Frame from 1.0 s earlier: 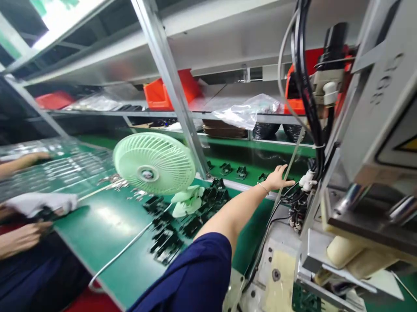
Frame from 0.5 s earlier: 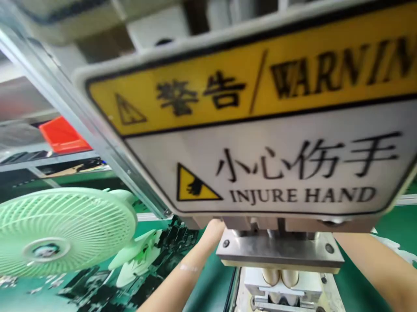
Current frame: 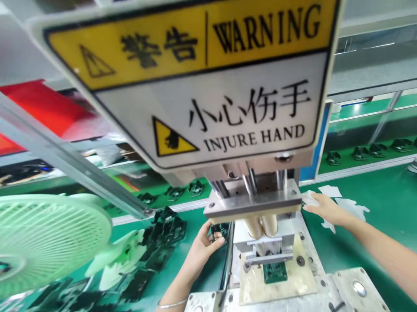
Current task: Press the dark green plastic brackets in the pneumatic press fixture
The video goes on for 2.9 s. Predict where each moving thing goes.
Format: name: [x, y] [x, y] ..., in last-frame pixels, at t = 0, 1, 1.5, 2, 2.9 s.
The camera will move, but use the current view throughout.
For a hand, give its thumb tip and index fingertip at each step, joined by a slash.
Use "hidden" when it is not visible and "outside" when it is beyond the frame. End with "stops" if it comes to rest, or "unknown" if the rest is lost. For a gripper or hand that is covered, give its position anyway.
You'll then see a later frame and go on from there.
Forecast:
dark green plastic bracket: [219, 231] [221, 240] [221, 239] [224, 241] [224, 241]
small white wiping cloth: [309, 200] [336, 227] [337, 228] [346, 231] [343, 229]
left hand: [225, 238]/[220, 219] [224, 251]/[219, 225] [224, 250]/[217, 229] [226, 255]/[220, 232] [227, 255]/[221, 232]
right hand: [301, 197]/[307, 202] [327, 229]/[335, 235] [327, 226]/[334, 233] [335, 238]/[341, 230] [336, 240]/[343, 230]

